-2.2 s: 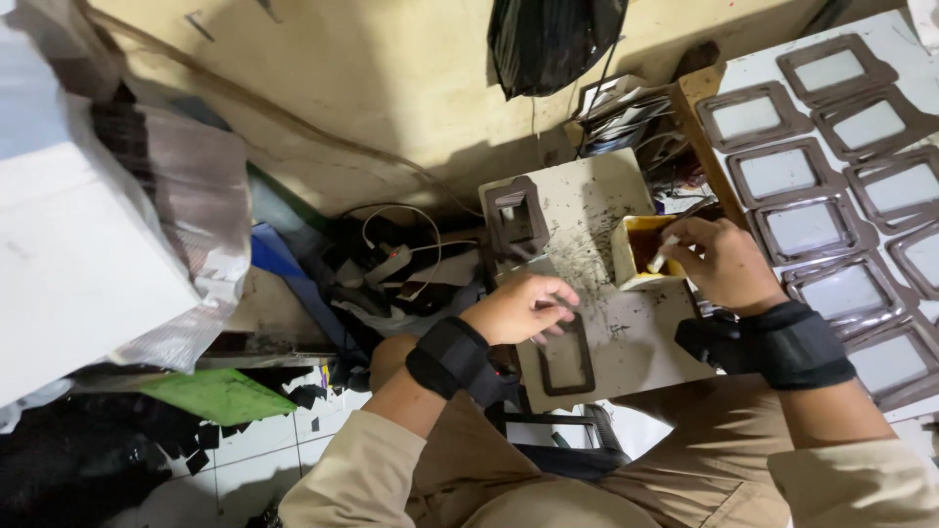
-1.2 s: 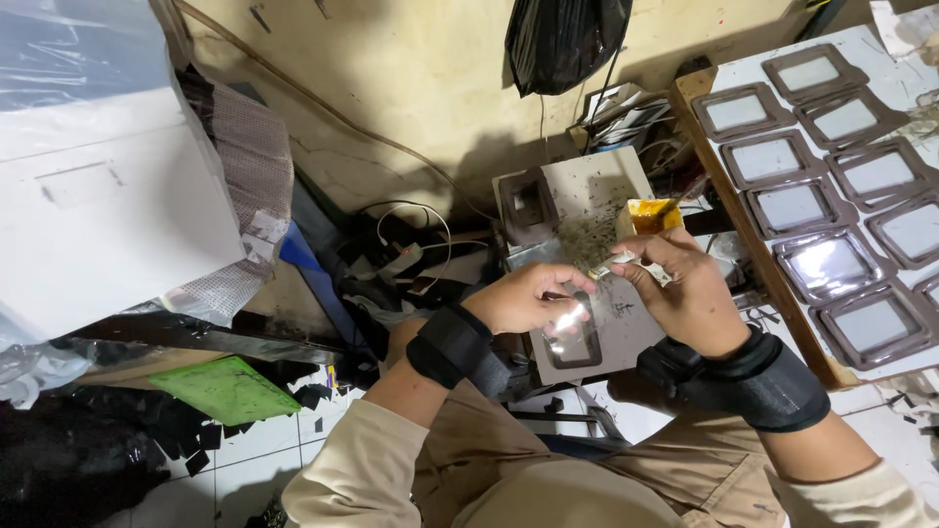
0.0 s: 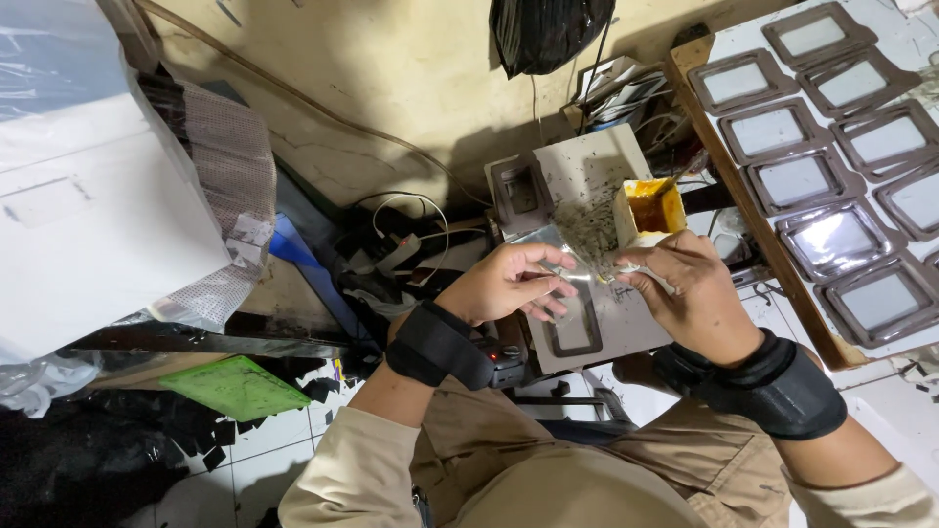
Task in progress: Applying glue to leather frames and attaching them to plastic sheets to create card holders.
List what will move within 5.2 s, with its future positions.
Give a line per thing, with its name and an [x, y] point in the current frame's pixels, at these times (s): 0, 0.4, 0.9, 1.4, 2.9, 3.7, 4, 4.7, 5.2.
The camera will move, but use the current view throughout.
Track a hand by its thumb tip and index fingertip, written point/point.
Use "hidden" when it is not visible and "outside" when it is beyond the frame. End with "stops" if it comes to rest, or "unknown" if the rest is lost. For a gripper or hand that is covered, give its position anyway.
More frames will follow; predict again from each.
clear plastic sheet: [558, 261] [575, 249] [586, 247] [576, 248] [575, 255] [583, 258] [583, 251] [569, 245] [592, 264]
small white glue applicator: [625, 271] [655, 241] [638, 224] [630, 237] [649, 251] [642, 256] [633, 274] [662, 252] [640, 235]
left hand: [558, 287]/[576, 268] [560, 263]/[564, 240] [575, 267]/[572, 242] [572, 261]/[572, 237] [570, 258]/[567, 234] [579, 265]/[578, 240] [575, 257]/[570, 234] [565, 258]/[544, 237] [587, 287]/[591, 249]
right hand: [618, 274]/[615, 264] [653, 248]/[671, 245] [639, 228]/[654, 215] [625, 243]/[640, 231] [650, 258]/[663, 247] [633, 267]/[646, 266] [624, 282]/[635, 273] [656, 260]/[671, 248] [638, 244]/[652, 229]

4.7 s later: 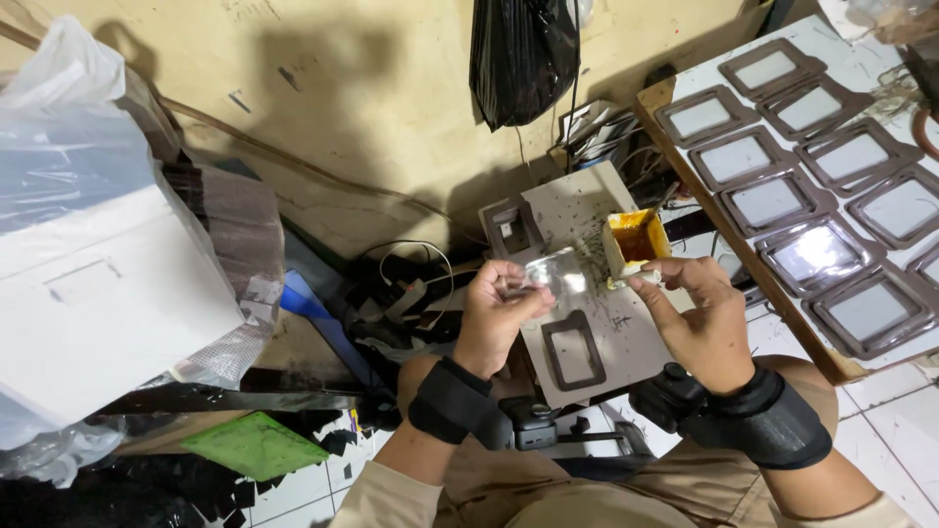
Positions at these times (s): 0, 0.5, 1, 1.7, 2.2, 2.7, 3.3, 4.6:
clear plastic sheet: [552, 277] [574, 294] [564, 290] [561, 285] [537, 284] [540, 284] [541, 288] [554, 284]
small white glue applicator: [638, 277] [613, 263] [605, 270] [618, 298] [649, 258] [639, 240] [640, 249] [601, 266]
left hand: [549, 290]/[528, 272] [571, 315]/[573, 280] [566, 315]/[569, 275] [556, 304]/[558, 268] [538, 286]/[539, 272] [541, 286]/[534, 272] [542, 286]/[543, 267] [555, 294]/[555, 266]
right hand: [633, 285]/[645, 273] [613, 271]/[623, 257] [606, 278]/[615, 266] [612, 301]/[617, 290] [657, 270]/[662, 256] [639, 248]/[641, 236] [650, 245]/[654, 233] [597, 273]/[610, 257]

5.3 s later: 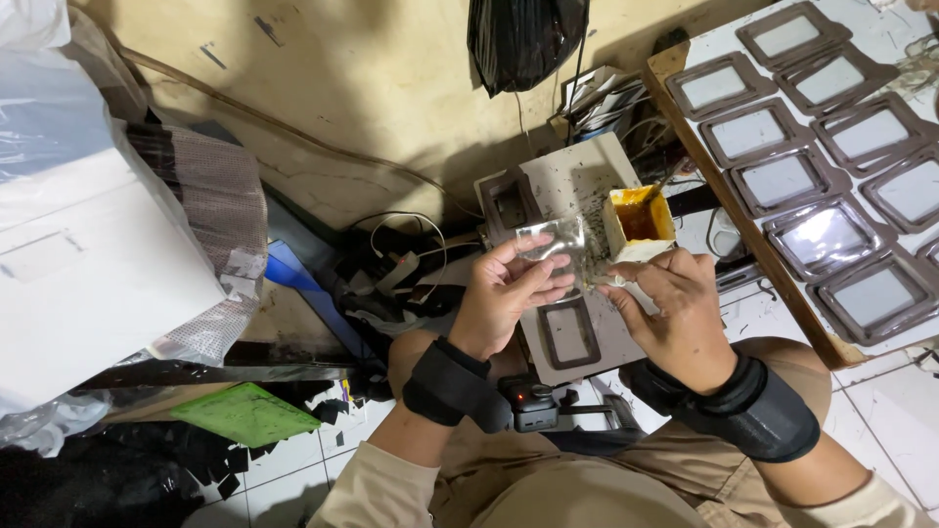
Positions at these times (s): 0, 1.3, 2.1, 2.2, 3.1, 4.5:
clear plastic sheet: [556, 257] [531, 275] [531, 277] [533, 275] [556, 300] [588, 307]
small white glue applicator: [609, 279] [645, 279] [667, 258] [669, 255] [667, 265] [667, 265]
left hand: [552, 265]/[552, 238] [533, 276]/[530, 254] [541, 276]/[538, 257] [544, 274]/[541, 256] [513, 270]/[556, 274] [562, 298]/[559, 300]
right hand: [604, 288]/[611, 273] [675, 278]/[669, 271] [655, 294]/[654, 282] [652, 288]/[653, 280] [552, 315]/[581, 283] [632, 299]/[632, 272]

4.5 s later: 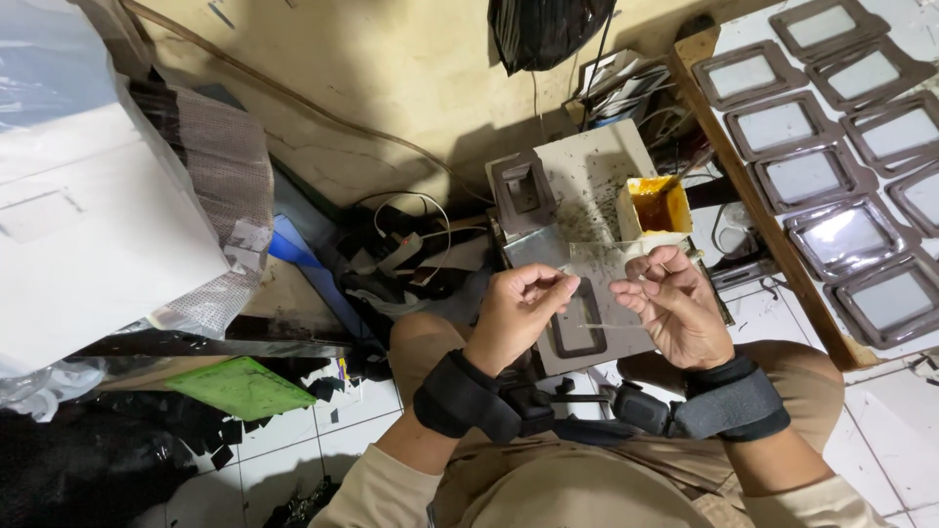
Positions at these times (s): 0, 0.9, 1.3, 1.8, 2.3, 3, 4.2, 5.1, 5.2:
clear plastic sheet: [603, 293] [574, 311] [572, 315] stops
left hand: [578, 282]/[574, 285] [551, 312]/[547, 316] [549, 314]/[545, 319] stops
right hand: [648, 288]/[650, 260] [595, 317]/[600, 311] [596, 317]/[601, 316] stops

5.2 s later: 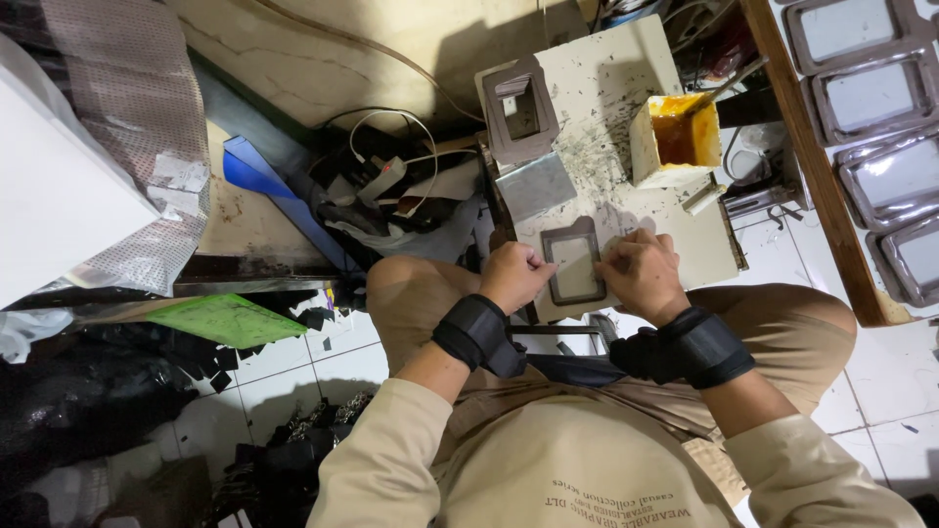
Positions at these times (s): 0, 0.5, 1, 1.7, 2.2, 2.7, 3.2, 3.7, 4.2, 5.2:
left hand: [552, 268]/[542, 272] [552, 267]/[543, 271] [553, 270]/[543, 271] [555, 265]/[550, 242] [547, 245]/[552, 226] [547, 236]/[539, 256] [548, 246]/[547, 248] [550, 285]/[547, 244] [552, 293]/[547, 245] [557, 286]/[548, 238]
right hand: [600, 270]/[610, 267] [601, 269]/[611, 266] [600, 269]/[614, 260] [591, 254]/[606, 233] [559, 244]/[596, 221] [573, 238]/[604, 219] [596, 239]/[622, 216] [601, 274]/[622, 241] [600, 286]/[624, 249] [592, 292]/[622, 263]

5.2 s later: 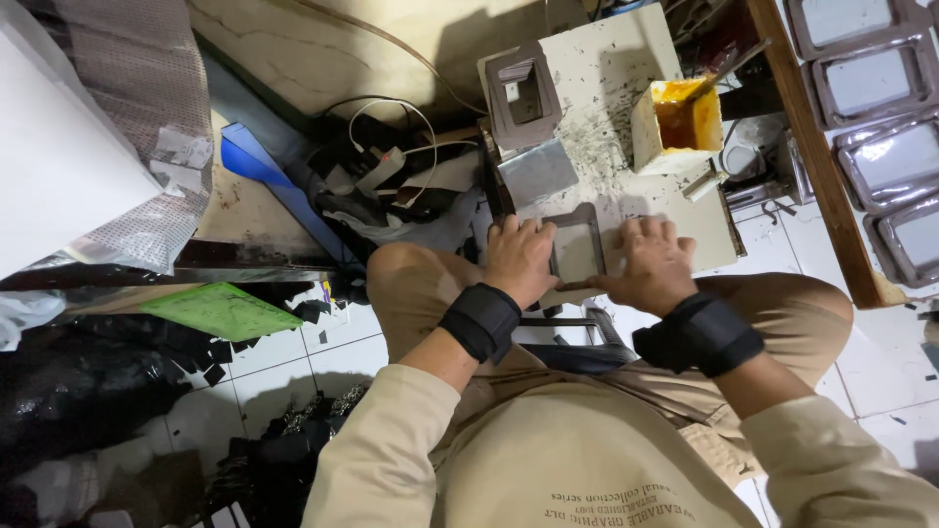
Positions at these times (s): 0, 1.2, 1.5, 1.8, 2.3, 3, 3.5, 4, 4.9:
clear plastic sheet: [575, 252] [577, 261] [577, 262] [579, 265] [578, 268] [576, 262] [574, 261] [598, 262] [922, 85]
brown leather frame: [575, 251] [577, 260] [577, 261] [579, 262] [578, 265] [576, 261] [574, 258] [598, 261] [924, 83]
left hand: [556, 277]/[548, 229] [551, 241]/[548, 235] [547, 237]/[547, 239] [547, 244]/[544, 243] [550, 237]/[541, 248] [543, 237]/[541, 239] [554, 261]/[546, 223] [584, 261]/[591, 230] [596, 230]/[595, 207]
right hand: [591, 283]/[621, 254] [600, 238]/[627, 206] [596, 236]/[620, 206] [574, 238]/[602, 210] [561, 237]/[592, 204] [599, 245]/[627, 214] [605, 290]/[618, 249] [617, 264]/[622, 235] outside

